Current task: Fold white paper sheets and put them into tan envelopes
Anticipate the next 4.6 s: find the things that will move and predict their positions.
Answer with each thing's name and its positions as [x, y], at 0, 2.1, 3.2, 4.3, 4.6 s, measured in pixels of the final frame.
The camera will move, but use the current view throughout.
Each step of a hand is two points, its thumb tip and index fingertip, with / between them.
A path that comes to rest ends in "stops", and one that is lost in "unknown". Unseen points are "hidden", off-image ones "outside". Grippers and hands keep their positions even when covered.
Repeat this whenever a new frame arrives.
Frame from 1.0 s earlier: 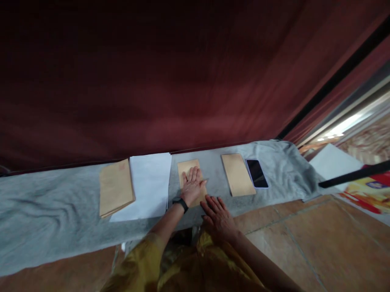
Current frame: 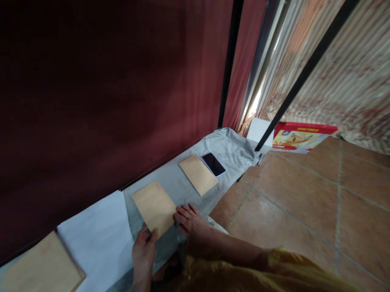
tan envelope: [156, 209] [200, 176] hidden [200, 177] [200, 177]
white paper sheet: [101, 242] [101, 242] [101, 242] [107, 246] [150, 220]
left hand: [159, 228]/[154, 227] [198, 190]/[195, 186] [172, 224]/[166, 211] [147, 259]/[149, 245] [184, 236]/[181, 225]
right hand: [178, 229]/[174, 218] [219, 184]/[219, 182] unknown

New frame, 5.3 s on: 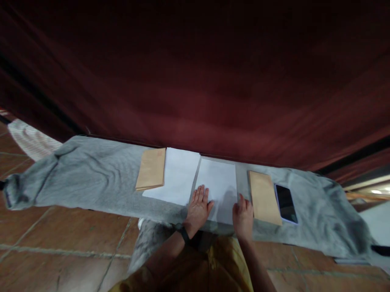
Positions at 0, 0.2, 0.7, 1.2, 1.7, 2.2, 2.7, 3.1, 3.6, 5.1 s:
left hand: [212, 204]/[210, 191] [215, 206]/[213, 192] [217, 196]/[217, 184] [216, 180]/[215, 172] [215, 179]/[218, 172] [215, 172]/[211, 163] [213, 205]/[215, 192] [208, 209]/[205, 195] [213, 217]/[215, 201] [217, 175]/[217, 166]
right hand: [235, 205]/[238, 195] [224, 198]/[223, 188] [223, 198]/[224, 188] [219, 175]/[220, 168] [218, 172]/[218, 165] [227, 174]/[233, 168] [218, 203]/[221, 191] [230, 210]/[238, 199] [219, 219]/[225, 204] [227, 200]/[229, 188]

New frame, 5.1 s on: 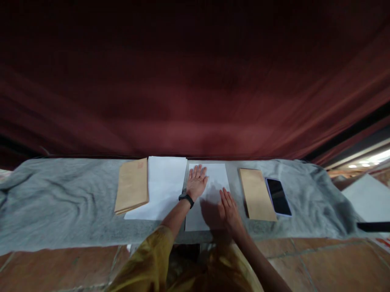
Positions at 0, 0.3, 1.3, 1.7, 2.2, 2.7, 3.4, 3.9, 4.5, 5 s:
white paper sheet: [208, 195] [207, 195] [210, 194] [209, 194] [210, 195] [209, 195] [211, 203] [216, 210] [216, 200] [230, 191]
left hand: [206, 178]/[205, 169] [204, 178]/[204, 169] [213, 206]/[210, 192] [205, 213]/[201, 198] [198, 235]/[197, 217] [191, 233]/[203, 222] [190, 241]/[197, 236] [190, 225]/[192, 222] [196, 211]/[194, 196] [191, 206]/[188, 196]
right hand: [219, 205]/[220, 192] [207, 174]/[206, 167] [214, 177]/[217, 168] [216, 213]/[218, 199] [230, 233]/[234, 216] [230, 234]/[228, 217] [243, 232]/[239, 214] [237, 221]/[234, 213] [235, 214]/[235, 216] [264, 202]/[264, 201]

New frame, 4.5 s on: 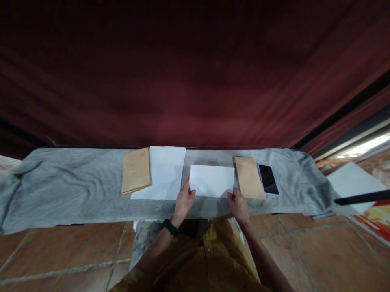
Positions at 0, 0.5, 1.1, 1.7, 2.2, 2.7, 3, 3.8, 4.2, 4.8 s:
white paper sheet: [211, 182] [221, 165] [210, 185] [209, 185] [209, 184] [208, 186] [208, 185] [208, 183] [207, 177] [206, 177]
left hand: [194, 191]/[192, 179] [189, 174]/[186, 169] [191, 181]/[190, 174] [212, 187]/[208, 176] [215, 180]/[213, 170] [202, 173]/[200, 164] [201, 216]/[203, 199] [189, 197]/[189, 196] [187, 184]/[183, 176] [188, 184]/[189, 175]
right hand: [228, 193]/[228, 195] [250, 173]/[250, 175] [227, 176]/[229, 169] [213, 189]/[212, 177] [217, 191]/[222, 179] [217, 191]/[222, 179] [221, 195]/[222, 184] [229, 199]/[227, 193] [226, 185]/[225, 186] [226, 184]/[226, 180]

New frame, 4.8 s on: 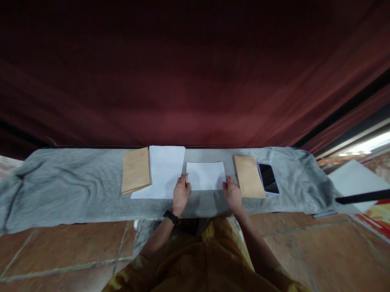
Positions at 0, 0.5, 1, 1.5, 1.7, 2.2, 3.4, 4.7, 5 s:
white paper sheet: [206, 176] [205, 176] [205, 176] [205, 175] [205, 175] [205, 175] [206, 175] [209, 174] [211, 161]
left hand: [187, 183]/[188, 174] [196, 183]/[197, 174] [203, 179]/[204, 169] [206, 172]/[205, 163] [201, 174]/[197, 165] [199, 176]/[196, 167] unknown
right hand: [225, 183]/[226, 179] [220, 181]/[220, 174] [206, 175]/[207, 167] [211, 175]/[213, 165] [211, 175]/[214, 165] [206, 175]/[209, 166] [214, 177]/[217, 169] [218, 174]/[217, 173] [222, 165]/[220, 163]

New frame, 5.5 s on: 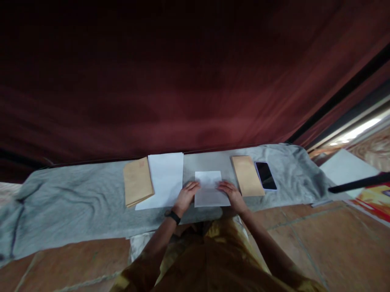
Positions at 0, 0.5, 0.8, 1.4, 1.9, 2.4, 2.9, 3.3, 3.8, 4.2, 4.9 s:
left hand: [195, 193]/[203, 190] [214, 196]/[219, 188] [222, 187]/[223, 178] [199, 215]/[204, 202] [197, 205]/[206, 196] [202, 206]/[207, 194] [208, 190]/[201, 179] [221, 183]/[219, 173] [211, 177]/[207, 167] [199, 181]/[195, 170] [205, 208]/[205, 194]
right hand: [225, 194]/[216, 188] [226, 208]/[216, 194] [223, 211]/[216, 195] [226, 205]/[216, 192] [230, 197]/[221, 187] [212, 197]/[211, 186] [214, 197]/[213, 185] [214, 199]/[215, 186] [214, 197]/[216, 183] [219, 199]/[223, 185] [224, 201]/[222, 192]

